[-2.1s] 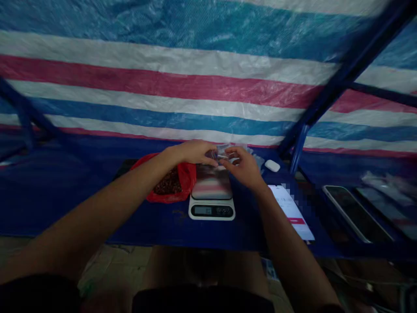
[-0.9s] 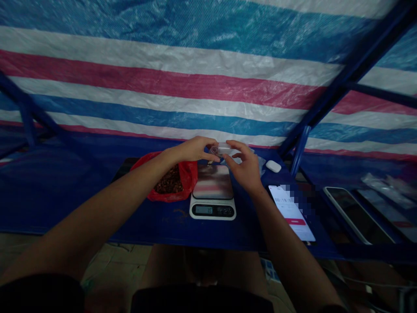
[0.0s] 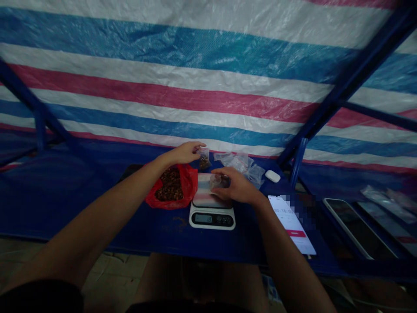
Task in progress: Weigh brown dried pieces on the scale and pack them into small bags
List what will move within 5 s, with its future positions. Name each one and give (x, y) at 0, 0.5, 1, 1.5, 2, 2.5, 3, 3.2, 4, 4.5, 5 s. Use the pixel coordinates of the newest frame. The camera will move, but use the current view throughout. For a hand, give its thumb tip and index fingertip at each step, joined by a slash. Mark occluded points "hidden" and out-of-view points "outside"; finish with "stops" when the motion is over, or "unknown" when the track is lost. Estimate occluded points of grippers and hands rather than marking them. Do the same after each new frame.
small clear zip bag: (204, 158) (209, 152) (205, 155) (203, 153) (203, 154) (201, 157) (203, 157) (204, 157) (207, 158) (203, 156) (192, 164)
left hand: (199, 158)/(208, 149) (205, 148)/(209, 141) (201, 147)/(202, 141) (205, 151)/(203, 150) (200, 146)/(200, 148) (198, 146)/(199, 149) (198, 147)/(199, 150) (199, 148)/(199, 150) (204, 151)/(204, 152) (199, 148)/(198, 151) (190, 143)/(193, 146)
right hand: (213, 189)/(211, 175) (225, 159)/(224, 156) (214, 150)/(213, 153) (211, 146)/(212, 149) (211, 148)/(212, 152) (209, 150)/(209, 152) (209, 151)/(209, 154) (209, 150)/(209, 153) (206, 151)/(205, 154) (210, 150)/(210, 154) (200, 152)/(194, 156)

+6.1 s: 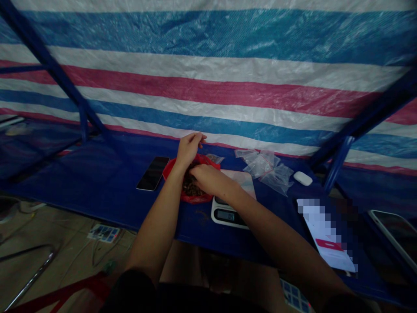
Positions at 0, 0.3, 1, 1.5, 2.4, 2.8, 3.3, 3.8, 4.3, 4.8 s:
portion of brown dried pieces: hidden (197, 174) (205, 170) (239, 171) (240, 176) (240, 173) (238, 176) stops
right hand: (196, 177)/(189, 178) (199, 175)/(194, 178) (208, 172)/(199, 175) (244, 174)/(236, 176) (246, 177)/(238, 176) (243, 177)/(236, 174) (240, 179)/(236, 172) (241, 175)/(234, 170) (243, 171)/(235, 171) (213, 166)/(204, 171)

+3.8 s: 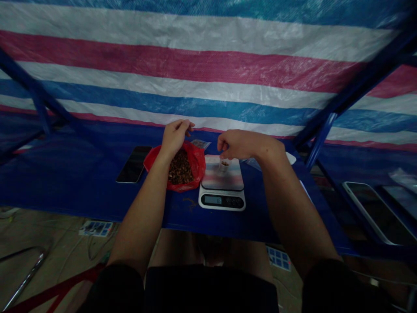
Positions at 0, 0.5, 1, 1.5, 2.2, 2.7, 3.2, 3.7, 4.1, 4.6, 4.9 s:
left hand: (188, 120)/(194, 127) (188, 121)/(194, 127) (188, 120)/(193, 126) (188, 120)/(195, 126) (189, 118)/(193, 126) (189, 120)/(194, 126) (189, 120)/(195, 127) (190, 121)/(195, 127) (189, 120)/(195, 127) (214, 172)/(212, 170) (208, 171)/(211, 174)
right hand: (227, 159)/(220, 154) (228, 155)/(220, 155) (195, 151)/(186, 157) (188, 175)/(183, 171) (184, 168)/(175, 174) (227, 158)/(224, 158) (228, 163)/(224, 160) (225, 157)/(221, 157) (228, 151)/(220, 154) (241, 162)/(239, 162) (235, 169)/(234, 161)

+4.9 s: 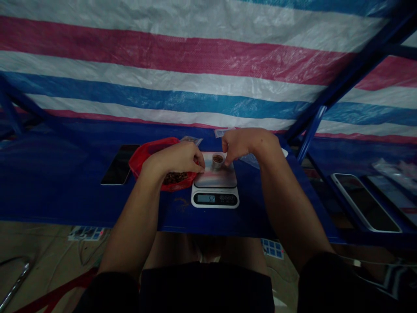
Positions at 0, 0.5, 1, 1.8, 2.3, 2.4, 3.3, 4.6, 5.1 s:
left hand: (199, 169)/(203, 172) (218, 156)/(222, 158) (204, 129)/(205, 134) (169, 109)/(176, 116) (172, 111)/(179, 117) (172, 112)/(180, 118) (174, 114)/(181, 118) (177, 117)/(184, 121) (199, 131)/(203, 136)
right hand: (228, 165)/(227, 157) (227, 167)/(227, 160) (230, 149)/(224, 146) (171, 175)/(168, 175) (174, 168)/(168, 171) (174, 167)/(169, 173) (185, 156)/(174, 159) (220, 159)/(215, 155) (226, 150)/(221, 147)

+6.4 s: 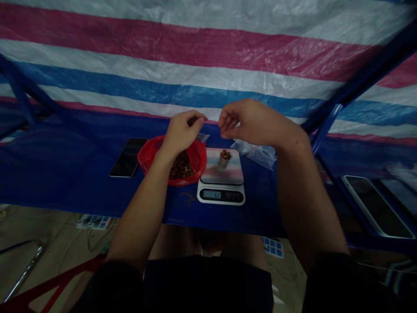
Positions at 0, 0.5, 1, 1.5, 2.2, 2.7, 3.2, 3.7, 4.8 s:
small clear plastic cup: (224, 159) (224, 159) (224, 159) (224, 159) (224, 159) (224, 159) (224, 159) (223, 155) (222, 136)
small clear zip bag: hidden hidden (243, 137) (240, 117) (208, 136) (203, 140) (204, 129) (206, 142) (208, 140)
portion of brown dried pieces: (225, 156) (225, 156) (225, 156) (225, 156) (225, 156) (225, 156) (225, 156) (225, 150) (220, 137)
left hand: (201, 119)/(205, 122) (170, 95)/(175, 104) (180, 104)/(185, 108) (203, 110)/(204, 112) (221, 126)/(220, 132) (215, 126)/(220, 133) (219, 138)/(211, 130) (212, 158)/(213, 140) (219, 151)/(214, 140)
right hand: (225, 135)/(218, 132) (192, 138)/(181, 138) (250, 143)/(250, 131) (249, 110)/(246, 101) (209, 129)/(210, 129) (208, 129)/(201, 130) (227, 150)/(223, 140) (227, 160)/(223, 156) (222, 147)/(217, 141)

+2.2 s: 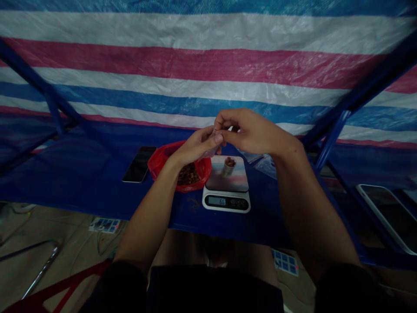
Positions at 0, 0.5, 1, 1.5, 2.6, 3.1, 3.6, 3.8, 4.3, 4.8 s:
small clear plastic cup: (229, 166) (229, 166) (229, 166) (228, 162) (227, 144) (217, 133) (218, 120) (226, 123) (223, 165) (222, 165)
small clear zip bag: (212, 144) (208, 148) (209, 138) (211, 150) (213, 148) (209, 139) (204, 132) (204, 127) (207, 129) (210, 135)
portion of brown dried pieces: (230, 162) (230, 162) (230, 162) (229, 157) (225, 144) (205, 140) hidden hidden hidden (210, 140)
left hand: (224, 135)/(224, 141) (219, 136)/(224, 141) (223, 146)/(216, 138) (217, 165)/(218, 148) (223, 159)/(219, 148) (225, 150)/(219, 138) (224, 139)/(218, 128) (219, 129)/(215, 123) (222, 130)/(216, 121) (214, 122)/(211, 116)
right hand: (213, 138)/(215, 138) (213, 139)/(206, 139) (232, 157)/(228, 148) (232, 167)/(228, 163) (226, 155)/(222, 149) (217, 140)/(210, 128) (216, 132)/(211, 109) (227, 132)/(222, 120) (225, 173)/(223, 159) (221, 155)/(228, 151)

